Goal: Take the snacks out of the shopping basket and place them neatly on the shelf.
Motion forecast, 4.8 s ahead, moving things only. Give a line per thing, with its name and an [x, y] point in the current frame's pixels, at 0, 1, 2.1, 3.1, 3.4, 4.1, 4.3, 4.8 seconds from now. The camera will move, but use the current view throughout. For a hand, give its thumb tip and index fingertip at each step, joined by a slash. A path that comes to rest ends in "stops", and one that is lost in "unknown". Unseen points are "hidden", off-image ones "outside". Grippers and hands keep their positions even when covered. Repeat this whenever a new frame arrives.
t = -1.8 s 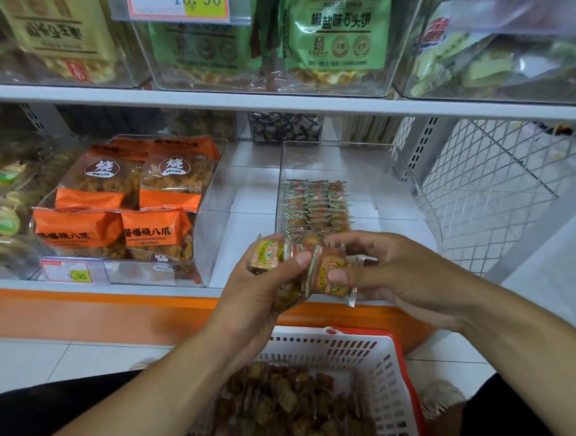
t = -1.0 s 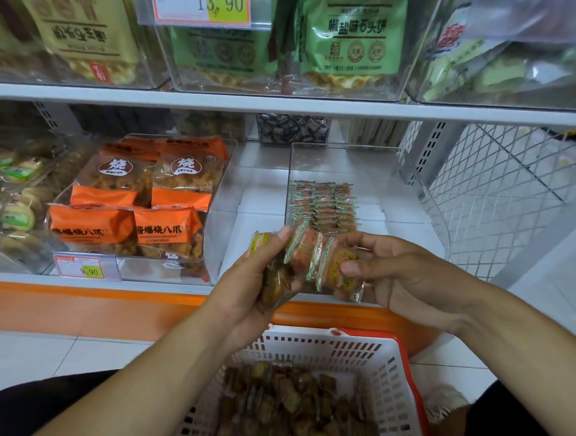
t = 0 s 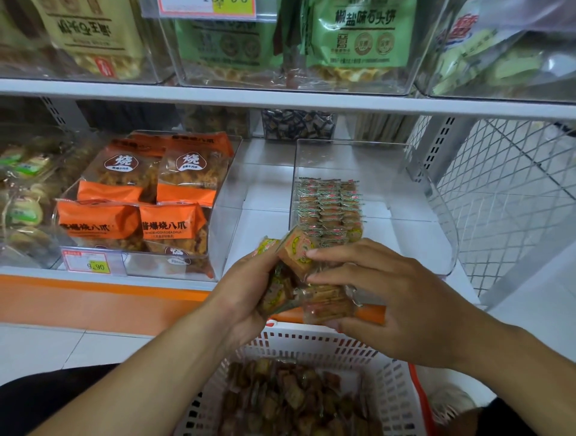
bunch of small wrapped snacks: [328, 298] [323, 284] [359, 246] hidden hidden hidden hidden hidden
bunch of small wrapped snacks: [281, 270] [266, 258] [305, 270] [287, 269] [290, 278] [286, 267] [287, 276] [282, 263]
bunch of small wrapped snacks: hidden hidden hidden [326, 257] [336, 251] [335, 237] [322, 258] [336, 238]
left hand: [301, 247]/[319, 250] [304, 245]/[289, 255] [328, 258]/[317, 255] [313, 233]/[318, 244] [284, 227]/[318, 243] [274, 216]/[302, 232] [286, 220]/[306, 234] [289, 230]/[300, 234]
right hand: [328, 321]/[308, 277] [316, 298]/[306, 260] [368, 255]/[361, 225] [329, 276]/[323, 247] [335, 267]/[325, 245] [339, 244]/[352, 239] [342, 266]/[338, 254] [344, 252]/[335, 233]

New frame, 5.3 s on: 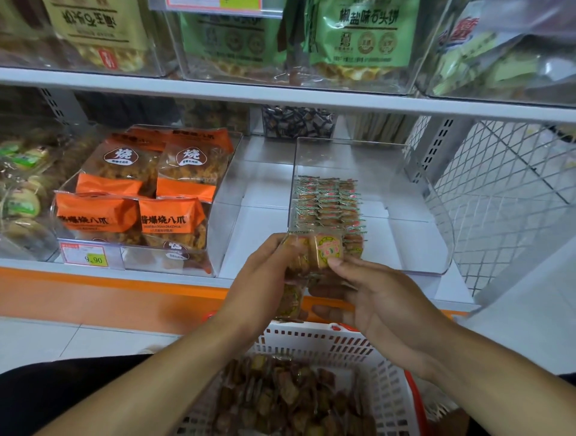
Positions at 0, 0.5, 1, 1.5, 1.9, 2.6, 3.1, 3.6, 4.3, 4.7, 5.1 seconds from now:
bunch of small wrapped snacks: [292, 274] [290, 297] [295, 274] [282, 315] [291, 291] [300, 273] [299, 238] [320, 222] [322, 256] [380, 226] [377, 238]
bunch of small wrapped snacks: [328, 252] [324, 261] [366, 236] [345, 310] [390, 222] [357, 247] hidden hidden hidden hidden hidden
left hand: [309, 244]/[318, 241] [304, 267]/[319, 256] [311, 256]/[310, 254] [331, 296]/[324, 300] [318, 228]/[315, 253] [302, 254]/[322, 238] [303, 236]/[300, 205] [306, 223]/[303, 205] [308, 213]/[354, 236] [333, 229]/[334, 217] [343, 286]/[342, 250]
right hand: [328, 260]/[309, 261] [332, 269]/[314, 257] [373, 247]/[349, 225] [364, 332]/[322, 272] [385, 243]/[387, 206] [359, 262]/[363, 264] [303, 269]/[325, 248] [338, 230]/[337, 205] [323, 262]/[319, 228] [374, 240]/[373, 212] [371, 249]/[374, 224]

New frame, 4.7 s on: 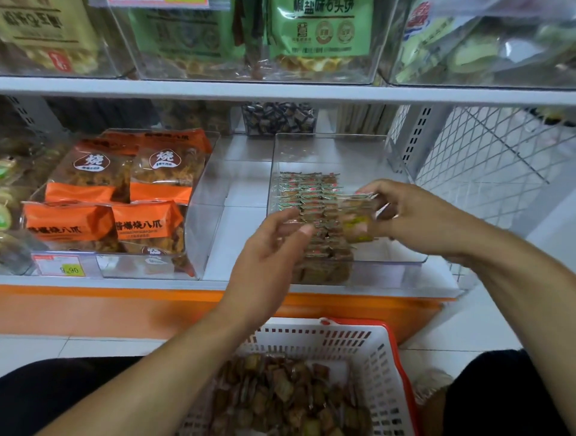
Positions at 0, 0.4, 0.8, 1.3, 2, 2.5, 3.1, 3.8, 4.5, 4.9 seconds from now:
bunch of small wrapped snacks: [356, 218] [359, 231] [356, 212] [350, 222] [347, 224] [344, 205] [339, 206] [338, 205] [338, 211] [339, 214]
left hand: [308, 224]/[310, 212] [324, 281]/[323, 245] [382, 262]/[348, 230] [383, 275]/[356, 237] [380, 277]/[347, 231] [382, 274]/[350, 224] [382, 269]/[350, 221] [382, 260]/[349, 222] [383, 258]/[351, 225] [383, 259]/[355, 221]
right hand: [352, 232]/[350, 205] [353, 242]/[355, 217] [352, 222]/[356, 201] [347, 239]/[349, 215] [353, 232]/[349, 219] [344, 210]/[342, 196] [334, 205]/[340, 203] [336, 209]/[340, 202] [352, 215]/[342, 208] [335, 207]/[344, 217]

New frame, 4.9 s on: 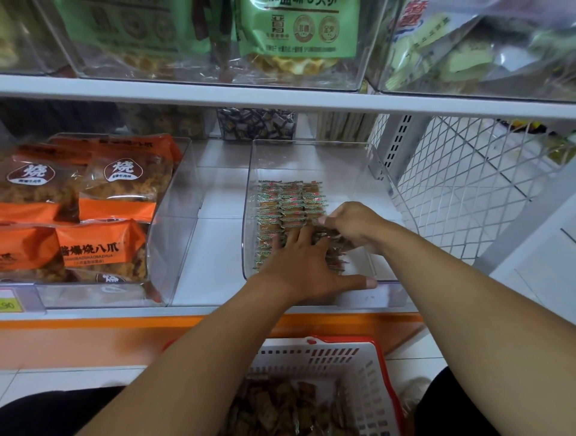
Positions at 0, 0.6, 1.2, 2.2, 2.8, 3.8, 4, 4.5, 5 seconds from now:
bunch of small wrapped snacks: [322, 227] [331, 239] [321, 225] hidden hidden hidden hidden hidden hidden
bunch of small wrapped snacks: hidden hidden hidden hidden hidden [262, 420] [267, 416] [296, 323] [315, 247]
bunch of small wrapped snacks: hidden hidden hidden hidden hidden [241, 428] [244, 428] [240, 352] [270, 273]
left hand: [372, 279]/[339, 234] [374, 279]/[337, 230] [376, 280]/[332, 234] outside/[245, 416] outside/[224, 400] [247, 433]/outside outside [249, 371]/[261, 361] [286, 290]/[302, 265]
right hand: [318, 219]/[327, 229] [341, 236]/[338, 244] [332, 216]/[322, 224] [282, 424]/[284, 420] [273, 406]/[257, 375] outside/[255, 417] [274, 428]/[262, 416] [290, 361]/[276, 331] [305, 255]/[291, 213]

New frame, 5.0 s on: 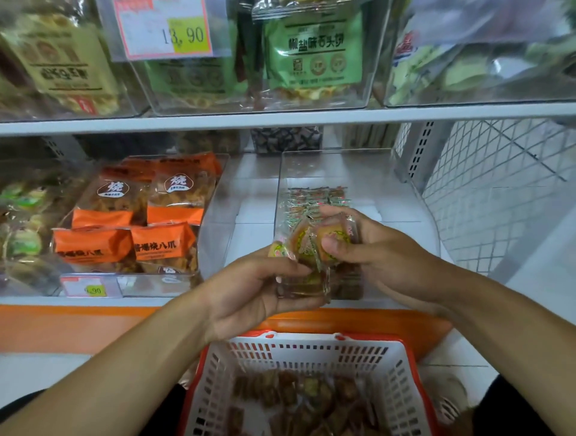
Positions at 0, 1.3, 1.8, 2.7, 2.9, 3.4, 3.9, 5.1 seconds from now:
bunch of small wrapped snacks: [335, 239] [317, 239] [340, 241] [327, 244] [324, 262] [339, 233] [321, 231] [355, 202]
bunch of small wrapped snacks: [297, 263] [275, 262] [283, 259] [280, 250] [282, 255] [266, 229] [279, 239] [313, 224]
left hand: [310, 275]/[324, 257] [273, 234]/[304, 229] [300, 255]/[313, 253] [298, 234]/[314, 237] [300, 234]/[318, 238] [287, 234]/[292, 221] [283, 219]/[299, 218] [325, 207]/[328, 213]
right hand: [325, 245]/[314, 212] [346, 264]/[313, 257] [334, 258]/[310, 222] [334, 258]/[318, 218] [332, 279]/[310, 225] [338, 242]/[318, 225] [325, 228]/[298, 223] [360, 203]/[369, 181]

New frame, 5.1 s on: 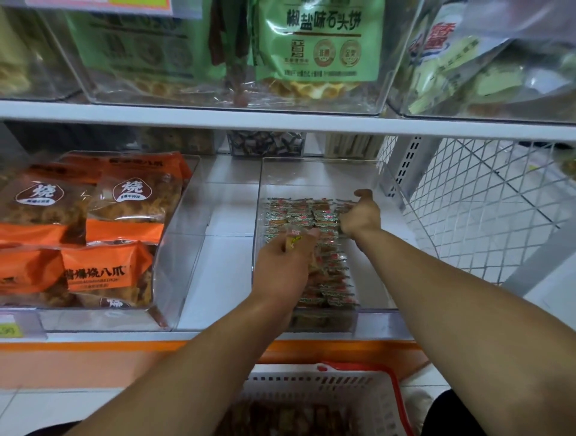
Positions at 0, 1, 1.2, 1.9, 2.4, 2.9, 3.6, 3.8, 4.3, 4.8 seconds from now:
bunch of small wrapped snacks: [299, 246] [310, 254] [322, 241] [306, 230] [309, 229] [310, 239] [344, 226] [341, 226] [337, 228] hidden
left hand: [314, 227]/[316, 233] [306, 234]/[328, 235] [309, 276]/[329, 234] [295, 243]/[293, 212] [297, 259]/[292, 214] [286, 252]/[290, 217] [344, 286]/[336, 261] [349, 288]/[336, 261] [350, 290]/[336, 269] outside/[300, 422]
right hand: [347, 218]/[355, 194] [312, 239]/[314, 228] [332, 227]/[334, 208] [324, 234]/[316, 220] [324, 236]/[316, 228] [322, 250]/[304, 241] [354, 234]/[351, 201] [351, 233]/[358, 203] [349, 234]/[367, 200] [334, 308]/[320, 323]

